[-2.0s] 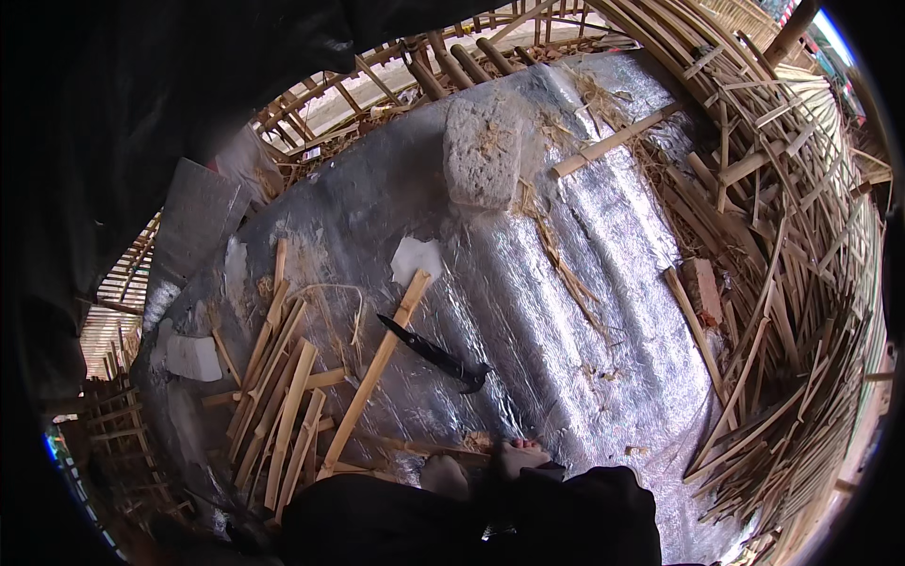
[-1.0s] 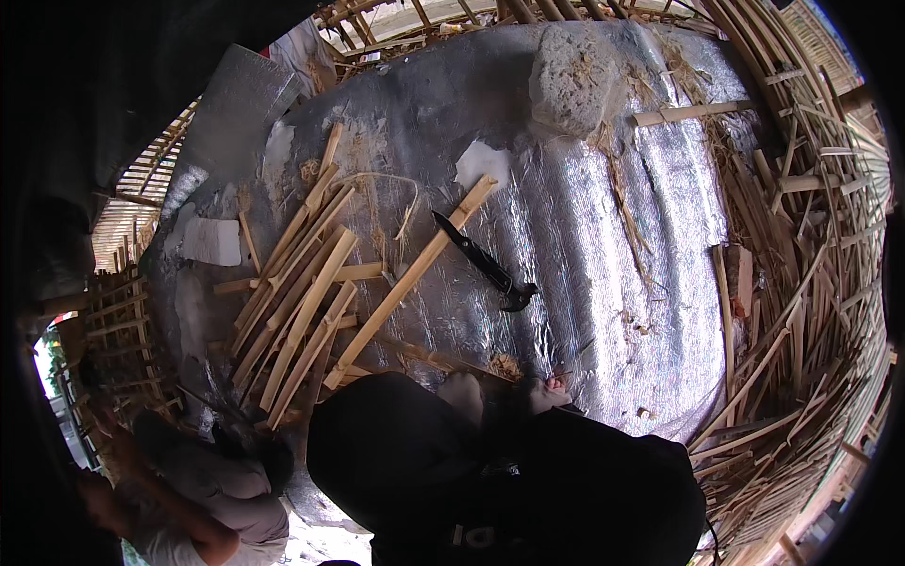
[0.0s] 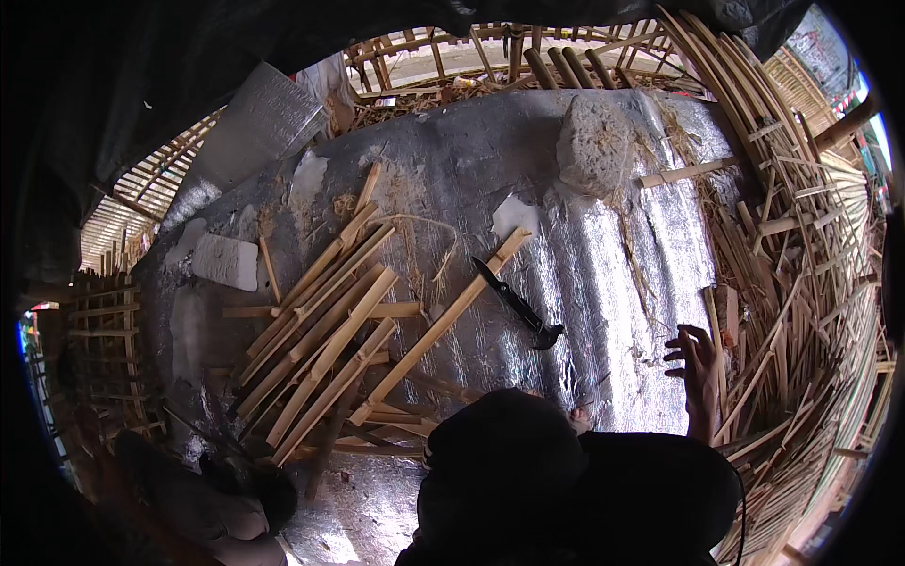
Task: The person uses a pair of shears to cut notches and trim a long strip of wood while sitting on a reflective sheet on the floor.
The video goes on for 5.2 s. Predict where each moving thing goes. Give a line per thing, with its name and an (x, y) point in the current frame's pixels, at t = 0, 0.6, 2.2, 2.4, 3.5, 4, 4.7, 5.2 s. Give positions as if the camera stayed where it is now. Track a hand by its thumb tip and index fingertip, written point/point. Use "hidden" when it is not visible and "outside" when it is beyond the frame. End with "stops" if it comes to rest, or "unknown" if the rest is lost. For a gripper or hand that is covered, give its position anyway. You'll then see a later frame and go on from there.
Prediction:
black folding knife: (519, 304) (519, 304) (670, 267) (699, 268) (716, 142) (693, 119) hidden hidden
long pale bamboo strip: (441, 324) (441, 324) (441, 324) (441, 324) (552, 176) (552, 139) (541, 165) (569, 174)
right hand: (675, 329)/(670, 326) (763, 131)/(749, 112) (668, 283)/(659, 293) (695, 273)/(685, 297) (714, 153)/(693, 171) (688, 113)/(676, 133) unknown

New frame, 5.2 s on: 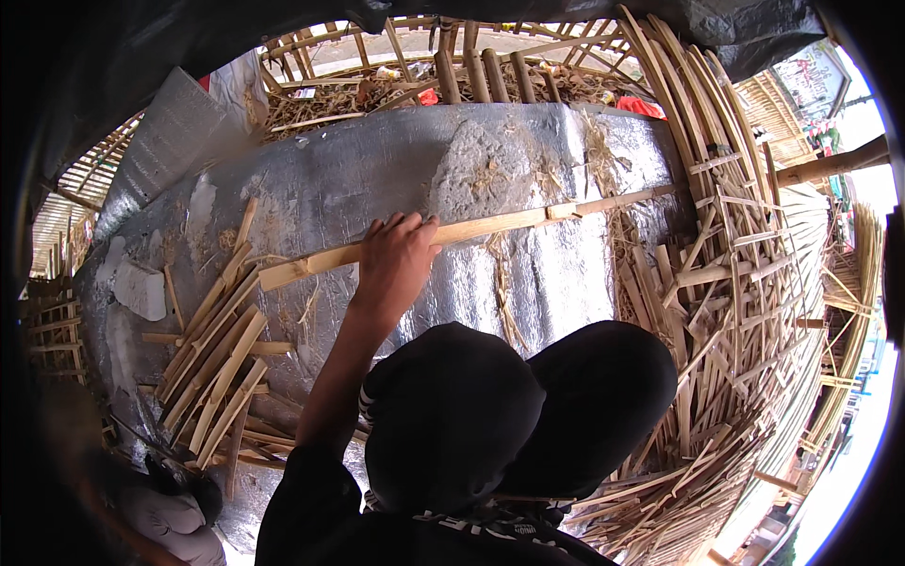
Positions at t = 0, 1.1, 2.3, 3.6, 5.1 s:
black folding knife: hidden hidden (465, 214) (481, 233) (496, 210)
long pale bamboo strip: (417, 239) (372, 228) (628, 231) (573, 128) (535, 66)
left hand: (438, 248)/(435, 220) (380, 240)/(374, 212) (470, 240)/(464, 132) outside/(409, 62) outside/(497, 5)

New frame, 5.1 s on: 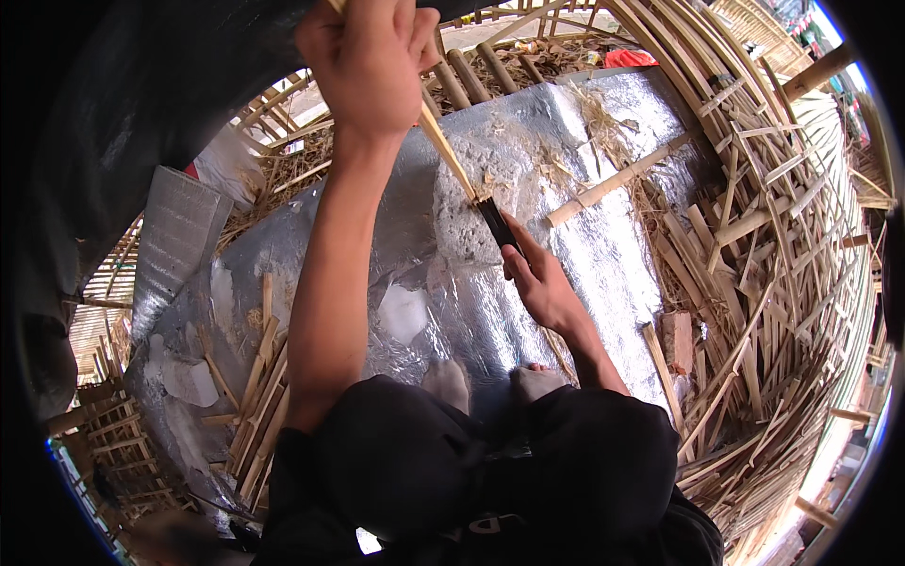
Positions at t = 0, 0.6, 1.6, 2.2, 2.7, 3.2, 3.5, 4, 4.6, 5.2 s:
black folding knife: (498, 226) (497, 225) (489, 222) (503, 209) (493, 233) (482, 229) (521, 204) (489, 243) (491, 234) (480, 231)
long pale bamboo strip: (410, 92) (410, 92) (407, 81) (446, 83) (422, 97) (393, 123) (431, 116) (414, 135) (433, 166) (399, 176)
left hand: outside/(376, 15) outside/(361, 2) outside/(361, 27) outside outside/(373, 12) outside/(321, 45) outside/(377, 31) outside/(343, 51) (376, 16)/(338, 114) (289, 73)/(283, 132)
right hand: (504, 251)/(506, 218) (514, 246)/(508, 216) (504, 255)/(502, 217) (521, 242)/(518, 208) (504, 261)/(502, 230) (499, 269)/(503, 230) (534, 229)/(533, 204) (507, 285)/(506, 240) (513, 274)/(506, 235) (501, 273)/(496, 233)

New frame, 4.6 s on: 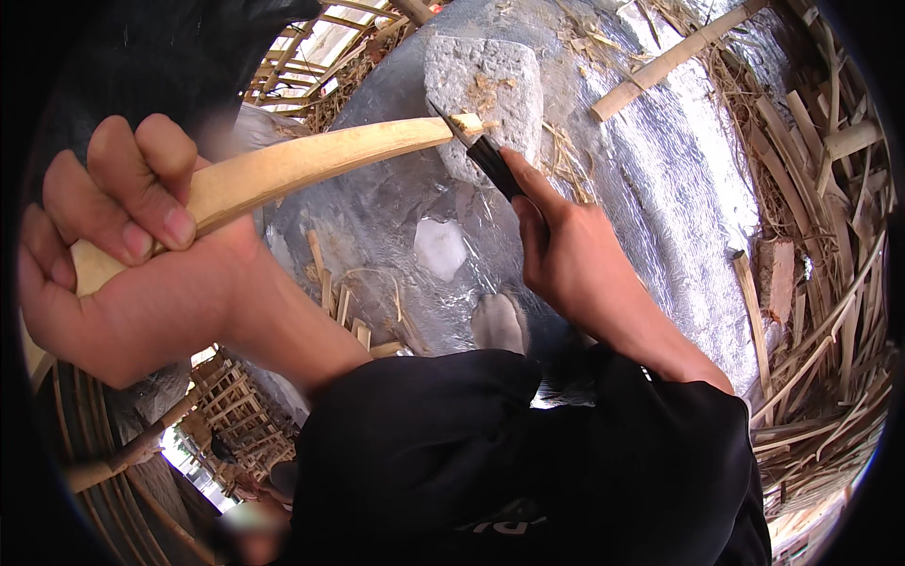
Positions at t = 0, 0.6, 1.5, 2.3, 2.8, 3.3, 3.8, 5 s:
black folding knife: (489, 161) (480, 157) (489, 148) (504, 125) (524, 91) (484, 144) (518, 114) (521, 148)
long pale bamboo strip: (262, 173) (267, 181) (242, 152) (231, 127) (223, 142) (232, 142) hidden (152, 144)
left hand: (50, 229)/(100, 280) (81, 254)/(108, 284) (66, 192)/(110, 227) (77, 135)/(110, 170) unknown
right hand: (527, 211)/(513, 156) (516, 209)/(506, 154) (516, 193)/(518, 145) (530, 167)/(530, 114) (569, 134)/(542, 82) (521, 186)/(510, 132) (540, 163)/(538, 100) (549, 193)/(547, 151)

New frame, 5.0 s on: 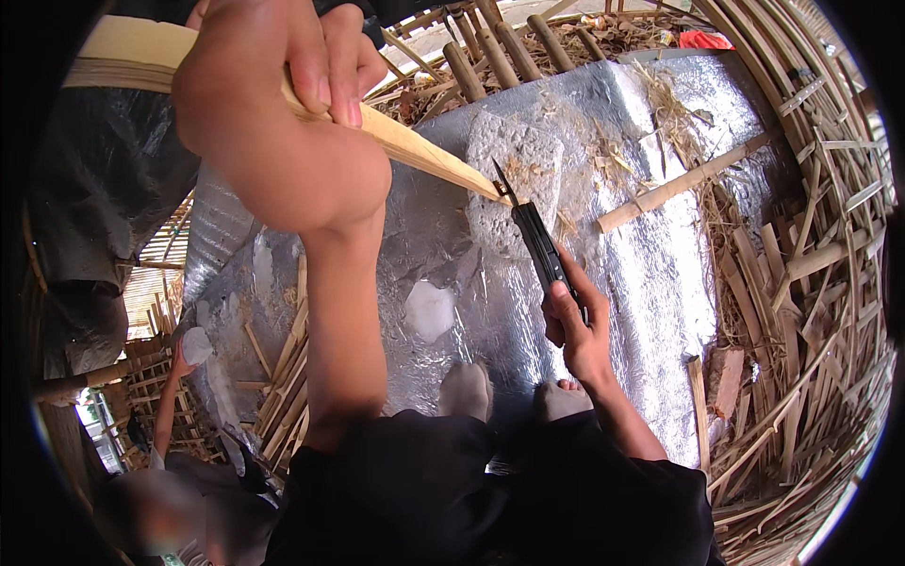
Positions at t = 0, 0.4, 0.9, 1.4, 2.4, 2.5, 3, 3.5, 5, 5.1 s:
black folding knife: (536, 241) (520, 233) (515, 232) (573, 197) (526, 211) (560, 200) (529, 219) (540, 234) (584, 202) (559, 212)
long pale bamboo strip: (339, 113) (364, 114) (325, 137) (325, 150) (301, 138) (297, 140) (319, 132) (365, 122) (317, 172) (323, 166)
left hand: outside/(250, 53) outside/(279, 67) outside/(234, 67) outside/(242, 83) (192, 29)/(233, 114) (187, 29)/(228, 116) (204, 6)/(238, 88) (268, 4)/(291, 83) (168, 53)/(221, 135) (169, 51)/(222, 135)
right hand: (553, 284)/(554, 248) (542, 279)/(547, 234) (530, 277)/(544, 272) (600, 275)/(572, 301) (545, 265)/(530, 285) (561, 276)/(539, 278) (534, 270)/(536, 285) (547, 265)/(550, 288) (591, 271)/(560, 283) (560, 274)/(544, 288)

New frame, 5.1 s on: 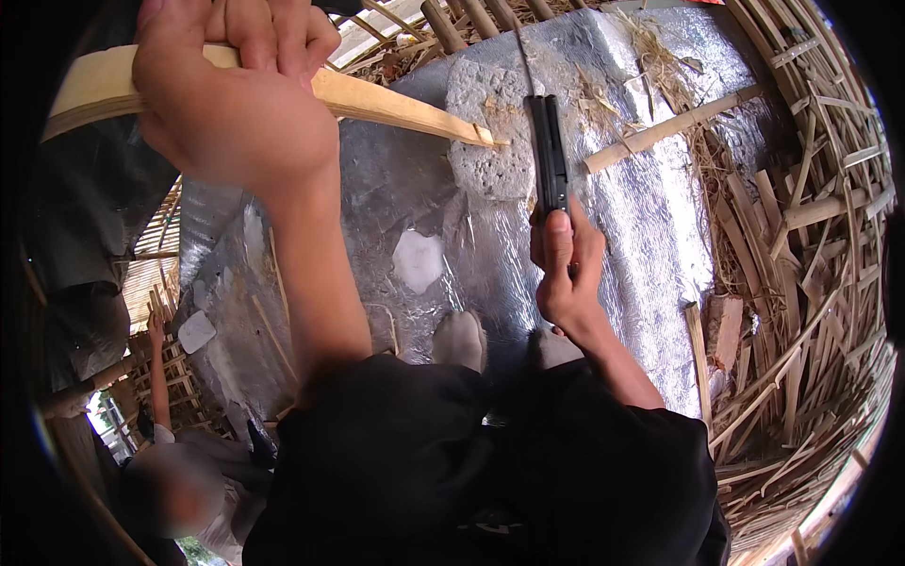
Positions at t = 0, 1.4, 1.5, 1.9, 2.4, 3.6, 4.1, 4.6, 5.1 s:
black folding knife: (547, 147) (496, 172) (505, 172) (534, 154) (517, 184) (497, 180) (454, 182) (482, 182) (551, 164)
long pale bamboo strip: (304, 85) (287, 107) (284, 103) (298, 89) (283, 100) (275, 116) (266, 137) (292, 114) outside
left hand: outside/(212, 66) (158, 45)/(194, 91) (159, 42)/(195, 83) (164, 23)/(198, 85) (161, 31)/(206, 101) (272, 44)/(303, 100) (265, 63)/(298, 125) (264, 52)/(295, 113) unknown
right hand: (550, 207)/(536, 225) (503, 215)/(528, 228) (505, 217)/(536, 226) (529, 214)/(535, 234) (526, 222)/(548, 238) (505, 221)/(511, 205) (484, 237)/(495, 239) (490, 224)/(501, 231) (576, 217)/(562, 230)

